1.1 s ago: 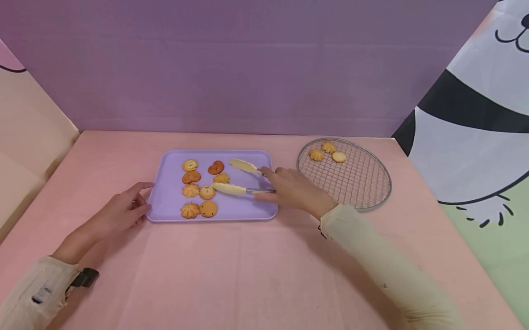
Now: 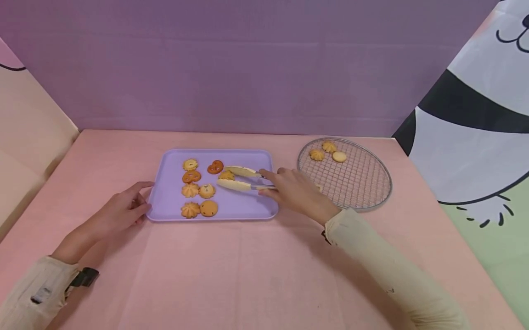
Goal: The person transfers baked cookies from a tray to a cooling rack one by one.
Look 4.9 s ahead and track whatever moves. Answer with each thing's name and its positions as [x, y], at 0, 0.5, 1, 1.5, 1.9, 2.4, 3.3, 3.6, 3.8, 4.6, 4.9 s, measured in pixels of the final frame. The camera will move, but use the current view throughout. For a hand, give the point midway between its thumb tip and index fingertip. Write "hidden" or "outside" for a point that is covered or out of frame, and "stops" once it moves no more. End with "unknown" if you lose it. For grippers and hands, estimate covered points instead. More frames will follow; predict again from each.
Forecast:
metal tongs with cream tips: [253, 181] [258, 181] [267, 182] [280, 182] [295, 182] [318, 177] [358, 164] [367, 166] [371, 166] [377, 168] [379, 168]
golden star-shaped cookie: [226, 176] [230, 175] [238, 175] [250, 174] [263, 171] [287, 163] [332, 147] [343, 150] [347, 149] [358, 152] [360, 153]
right hand: [270, 183] [277, 183] [286, 185] [299, 186] [312, 187] [335, 181] [370, 170] [377, 172] [381, 172] [389, 174] [391, 175]

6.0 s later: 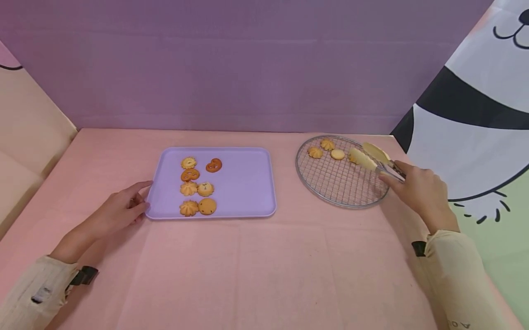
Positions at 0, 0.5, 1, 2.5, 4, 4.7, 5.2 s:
metal tongs with cream tips: [380, 164] [357, 164] [330, 171] [260, 176] [240, 169] [246, 169] [258, 173]
brown pretzel-shaped cookie: [214, 165] [214, 165] [214, 165] [214, 165] [214, 163] [216, 162] [226, 165]
right hand: [391, 170] [370, 169] [343, 175] [280, 180] [257, 172] [264, 172] [276, 177]

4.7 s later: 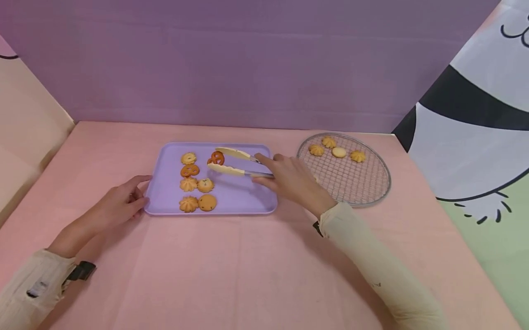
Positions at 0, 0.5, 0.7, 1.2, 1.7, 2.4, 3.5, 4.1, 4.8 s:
metal tongs with cream tips: [247, 166] [259, 170] [265, 171] [272, 170] [289, 174] [319, 175] [339, 172] stops
brown pretzel-shaped cookie: [217, 159] [227, 162] [232, 162] [238, 159] [255, 161] [286, 160] [311, 157] [314, 160] [311, 163]
right hand: [265, 170] [278, 174] [283, 174] [289, 174] [307, 179] [335, 181] [351, 177] stops

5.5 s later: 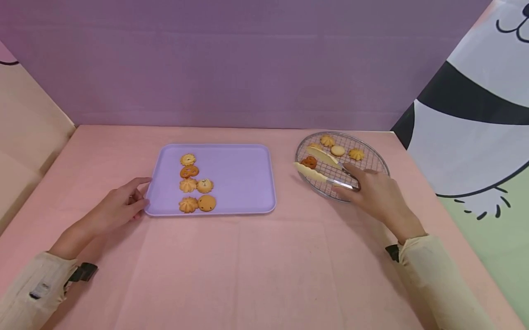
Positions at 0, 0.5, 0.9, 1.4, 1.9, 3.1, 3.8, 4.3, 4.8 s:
metal tongs with cream tips: [332, 172] [312, 178] [297, 179] [277, 182] [255, 177] [232, 185] [233, 184] [243, 185] [260, 189]
pale swirled chocolate chip cookie: [205, 186] [205, 186] [205, 186] [205, 186] [205, 186] [205, 186] [206, 182] [212, 183] [225, 185]
right hand: [345, 177] [328, 181] [314, 182] [296, 184] [275, 179] [252, 186] [253, 186] [262, 187] [281, 193]

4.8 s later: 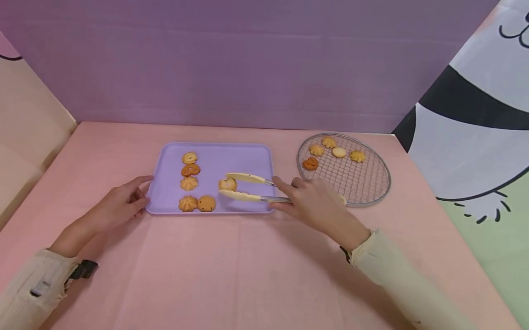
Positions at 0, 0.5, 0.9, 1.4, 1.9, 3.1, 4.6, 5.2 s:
metal tongs with cream tips: [262, 189] [288, 189] [308, 187] [332, 184] [349, 179] [359, 178] [331, 177] [293, 187]
pale swirled chocolate chip cookie: [227, 184] [253, 181] [273, 176] [298, 170] [317, 165] [331, 165] stops
right hand: [283, 193] [306, 194] [325, 193] [348, 191] [363, 187] [371, 186] [348, 182] [312, 191]

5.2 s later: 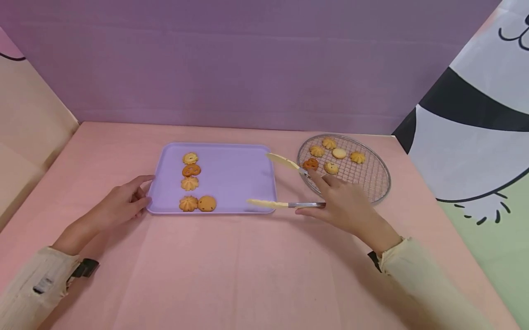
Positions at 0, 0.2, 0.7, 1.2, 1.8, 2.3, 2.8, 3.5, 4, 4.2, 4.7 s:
metal tongs with cream tips: [293, 187] [278, 188] [253, 186] [235, 191] [233, 193] [233, 193] [241, 192] [260, 193] [281, 192] [292, 191] [315, 184]
round golden chocolate chip cookie: [207, 204] [207, 204] [207, 204] [204, 198] [206, 193] [207, 193] [214, 191] [228, 188] [250, 184] [260, 182] [285, 173]
right hand: [312, 191] [298, 191] [273, 188] [256, 192] [253, 194] [252, 195] [260, 194] [279, 197] [300, 197] [309, 196] [331, 190]

